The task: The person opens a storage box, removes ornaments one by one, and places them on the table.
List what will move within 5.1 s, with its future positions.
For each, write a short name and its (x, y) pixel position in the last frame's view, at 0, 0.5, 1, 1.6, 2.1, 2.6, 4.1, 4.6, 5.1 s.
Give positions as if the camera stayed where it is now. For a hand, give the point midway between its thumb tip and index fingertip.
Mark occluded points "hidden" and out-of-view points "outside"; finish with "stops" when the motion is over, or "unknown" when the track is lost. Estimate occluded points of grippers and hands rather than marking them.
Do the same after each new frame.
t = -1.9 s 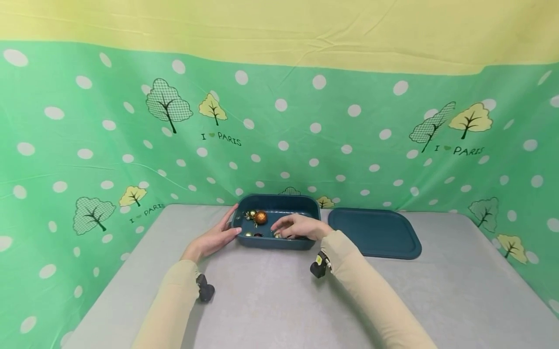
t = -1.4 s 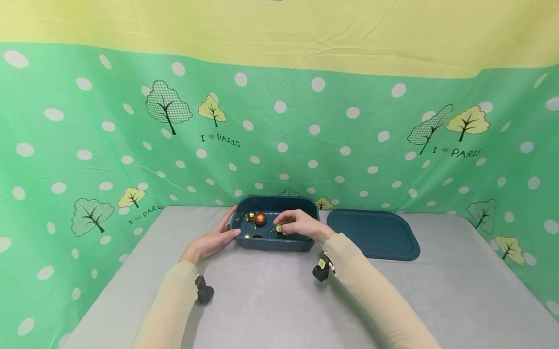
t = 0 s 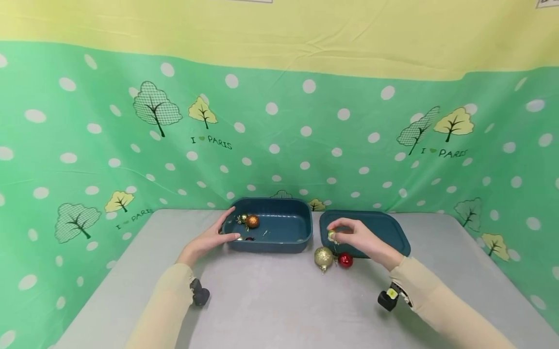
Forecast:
small shiny gold ornament: (333, 237) (349, 243) (358, 255) (351, 262) stops
right hand: (329, 235) (346, 241) (355, 255) (350, 262) (354, 259) (349, 246) (283, 227) (272, 231) (274, 226)

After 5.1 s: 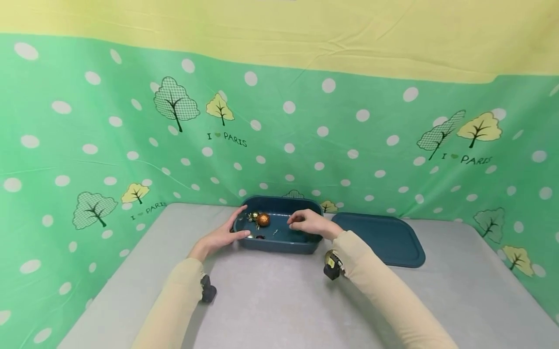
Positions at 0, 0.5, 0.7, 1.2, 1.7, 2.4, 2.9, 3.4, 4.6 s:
small glittery gold ornament: hidden hidden hidden hidden (277, 239) (284, 232) (299, 229) (315, 232) (353, 251)
right hand: (286, 226) (281, 238) (281, 239) (274, 241) (274, 240) (280, 232) (296, 229) (312, 231) (355, 252)

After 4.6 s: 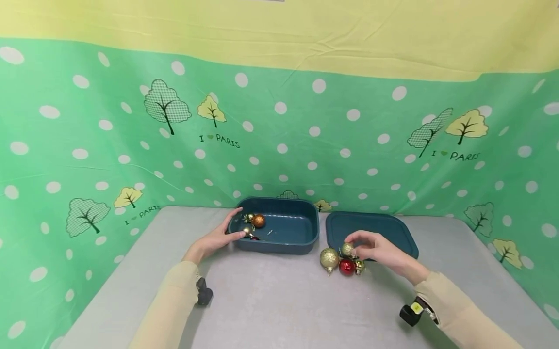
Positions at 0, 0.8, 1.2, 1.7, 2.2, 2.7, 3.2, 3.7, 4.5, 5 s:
small glittery gold ornament: (347, 249) (369, 258) (372, 263) stops
right hand: (349, 250) (369, 257) (371, 262) (371, 267) (370, 267) (371, 251) (352, 239) (334, 234) (296, 226) (277, 227)

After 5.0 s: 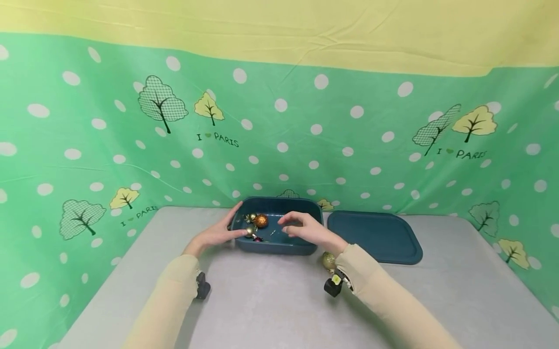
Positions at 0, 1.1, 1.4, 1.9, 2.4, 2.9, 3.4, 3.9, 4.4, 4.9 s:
matte pale gold ornament: hidden hidden hidden (255, 238) (257, 235) (267, 230) (287, 226) (307, 224) (329, 226) (340, 240)
right hand: (278, 228) (257, 240) (254, 241) (254, 238) (256, 235) (266, 231) (286, 226) (305, 224) (328, 226) (340, 241)

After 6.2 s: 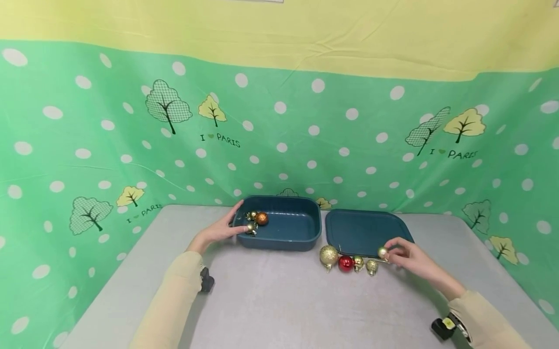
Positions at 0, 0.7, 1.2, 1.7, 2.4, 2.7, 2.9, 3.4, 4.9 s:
matte pale gold ornament: (383, 252) (382, 264) (375, 263) stops
right hand: (384, 254) (384, 267) (377, 266) (377, 251) (345, 237) (332, 234) (324, 233) (301, 226) (251, 233)

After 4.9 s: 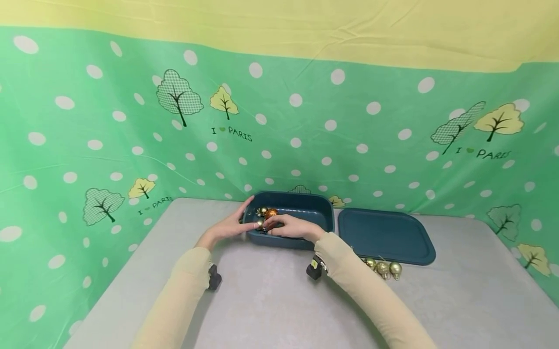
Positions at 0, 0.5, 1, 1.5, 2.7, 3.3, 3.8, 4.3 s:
small shiny red ornament: hidden (262, 231) (263, 230) (272, 225) (310, 233) (336, 248) (357, 251) (381, 249)
right hand: (261, 231) (258, 234) (259, 233) (268, 229) (306, 236) (333, 251) (356, 254) (379, 251)

